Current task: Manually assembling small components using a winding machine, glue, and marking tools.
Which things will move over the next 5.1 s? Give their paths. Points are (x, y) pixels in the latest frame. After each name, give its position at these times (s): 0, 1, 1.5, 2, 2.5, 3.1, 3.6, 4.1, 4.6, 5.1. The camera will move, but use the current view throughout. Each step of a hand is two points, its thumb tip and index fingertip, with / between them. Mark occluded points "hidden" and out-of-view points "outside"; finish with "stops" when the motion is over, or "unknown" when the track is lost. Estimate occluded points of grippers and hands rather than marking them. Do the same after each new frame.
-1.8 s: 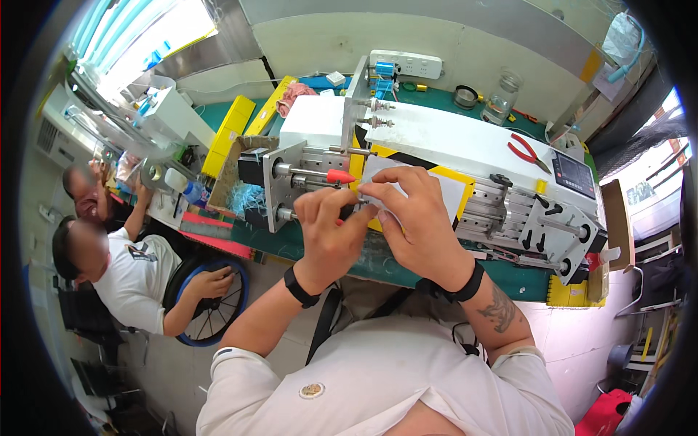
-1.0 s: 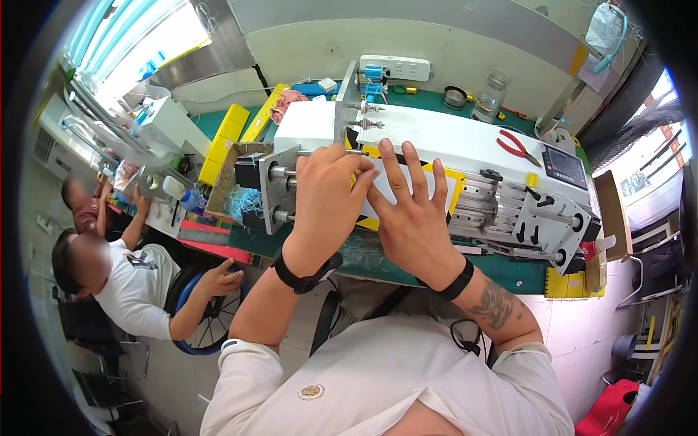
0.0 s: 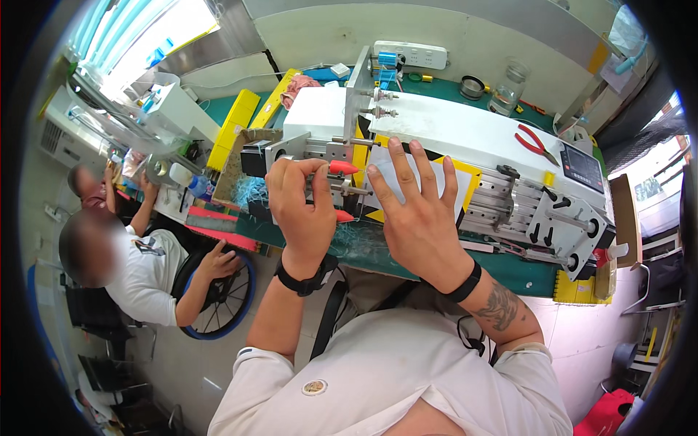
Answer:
left hand: (320, 171)/(320, 169) (366, 170)/(362, 171) (337, 164)/(334, 169) (331, 176)/(328, 182) (342, 183)/(338, 189) (394, 262)/(381, 268) (413, 293)/(412, 290) (423, 268)/(427, 256) (444, 263)/(446, 261) (450, 278)/(452, 266)
right hand: (397, 214)/(371, 173) (397, 210)/(373, 170) (401, 212)/(384, 172) (396, 216)/(377, 179) (395, 217)/(377, 182) (443, 258)/(427, 231) (470, 305)/(460, 298) (464, 306)/(459, 293) (471, 316)/(471, 296) (463, 317)/(462, 293)

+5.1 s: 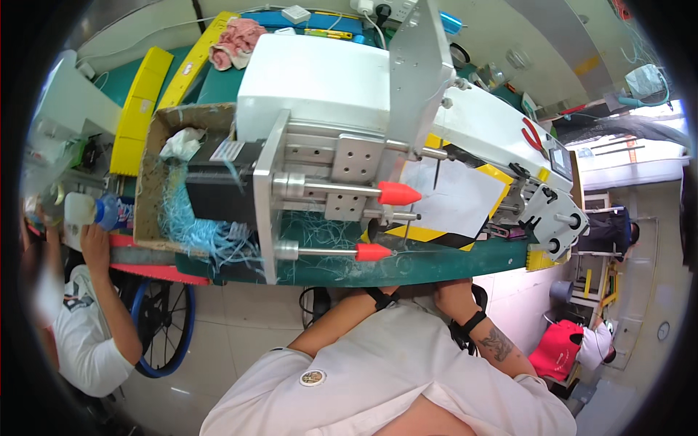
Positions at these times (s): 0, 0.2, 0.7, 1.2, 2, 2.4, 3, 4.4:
white glue bottle with teal nozzle: (582, 230) (582, 230) (582, 230) (610, 261) (544, 174) (527, 159) (521, 158) (515, 155)
left hand: (422, 255)/(422, 242) (410, 263)/(412, 250) (417, 276)/(423, 264) (407, 296)/(413, 287) (351, 208)/(358, 202) (351, 203)/(354, 196) (344, 195)/(352, 189) (347, 191)/(351, 191)
right hand: (437, 288)/(433, 266) (432, 296)/(428, 284) (570, 237)/(582, 230) (605, 253)/(608, 238) (517, 173)/(503, 130) (505, 159)/(489, 123) (500, 161)/(485, 124) (500, 151)/(481, 126)

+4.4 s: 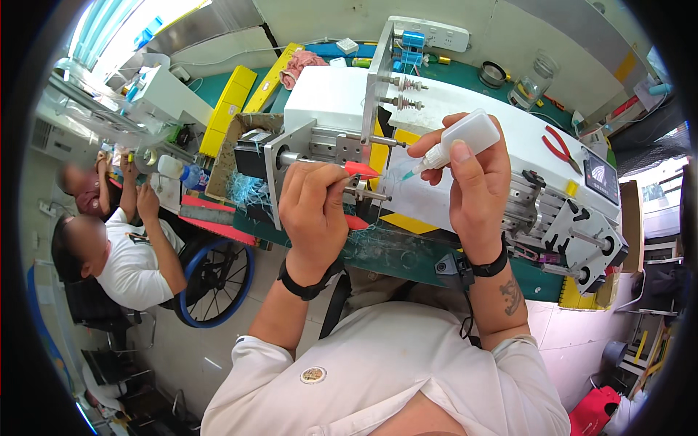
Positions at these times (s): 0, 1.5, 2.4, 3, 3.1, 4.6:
white glue bottle with teal nozzle: (464, 138) (458, 137) (457, 140) (475, 144) (472, 145) (438, 196)
left hand: (344, 175)/(342, 173) (380, 201)/(380, 196) (387, 204)/(389, 206) (386, 203)/(388, 205) (385, 203)/(388, 205) (361, 267)/(361, 265)
right hand: (456, 139)/(450, 122) (452, 140)/(450, 125) (455, 145)/(444, 124) (470, 144)/(464, 130) (468, 144)/(463, 130) (428, 203)/(428, 187)

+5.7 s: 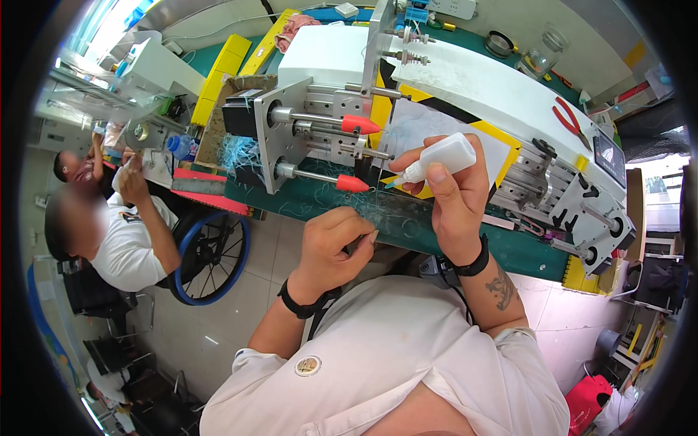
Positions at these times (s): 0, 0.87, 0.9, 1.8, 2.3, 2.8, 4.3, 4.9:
white glue bottle with teal nozzle: (443, 158) (450, 159) (450, 159) (657, 262) (634, 246) (634, 246) hidden hidden
slim pink utility knife: (498, 222) (498, 222) (498, 222) (498, 222) (498, 222) (477, 266) (456, 146) (464, 165)
left hand: (369, 234)/(368, 233) (370, 234)/(369, 231) (370, 233)/(369, 231) (395, 261)/(402, 254) (455, 225)/(458, 215) (468, 269)/(473, 253) (304, 120)/(330, 87) (378, 127)/(385, 122)
right hand: (433, 163)/(432, 149) (441, 165)/(439, 152) (441, 165)/(439, 152) (656, 256)/(657, 252) (630, 279)/(636, 277) (482, 268)/(484, 254) (408, 141)/(411, 130) (412, 147)/(415, 140)

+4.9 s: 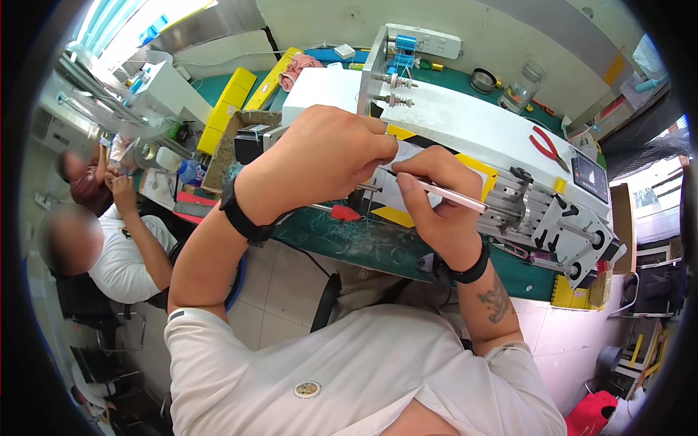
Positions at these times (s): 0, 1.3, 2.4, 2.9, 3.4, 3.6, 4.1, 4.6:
slim pink utility knife: (442, 193) (423, 235) (421, 231) (434, 232) (435, 231) (437, 231) (427, 229) (416, 242)
left hand: (369, 162)/(375, 158) (234, 207)/(224, 171) (214, 176)/(186, 135) (191, 157)/(207, 154) (209, 169)/(197, 153) (222, 176)/(186, 136) (195, 175)/(190, 131) (350, 213)/(366, 207)
right hand: (397, 179)/(399, 173) (387, 227)/(389, 223) (390, 223)/(391, 218) (398, 222)/(399, 219) (400, 222)/(401, 218) (402, 221)/(401, 218) (398, 218)/(397, 212) (384, 228)/(385, 219)

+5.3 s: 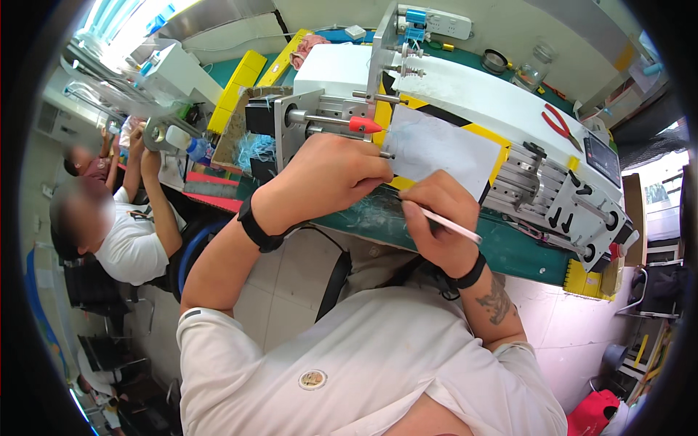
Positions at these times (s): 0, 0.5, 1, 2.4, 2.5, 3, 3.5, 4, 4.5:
slim pink utility knife: (444, 221) (480, 230) hidden (499, 237) stops
left hand: (371, 182)/(384, 176) (500, 219)/(518, 214) (544, 234)/(548, 232) (478, 352)/(485, 352) (473, 351)/(472, 349) (475, 291)/(476, 293) (528, 250)/(535, 256) (544, 290)/(563, 288) (536, 278)/(557, 280)
right hand: (404, 208)/(406, 198) (490, 251)/(490, 233) (483, 248)/(488, 236) (368, 233)/(373, 223) (375, 228)/(379, 228) (400, 264)/(387, 253) (539, 252)/(547, 250) (590, 321)/(591, 322) (592, 295)/(592, 295)

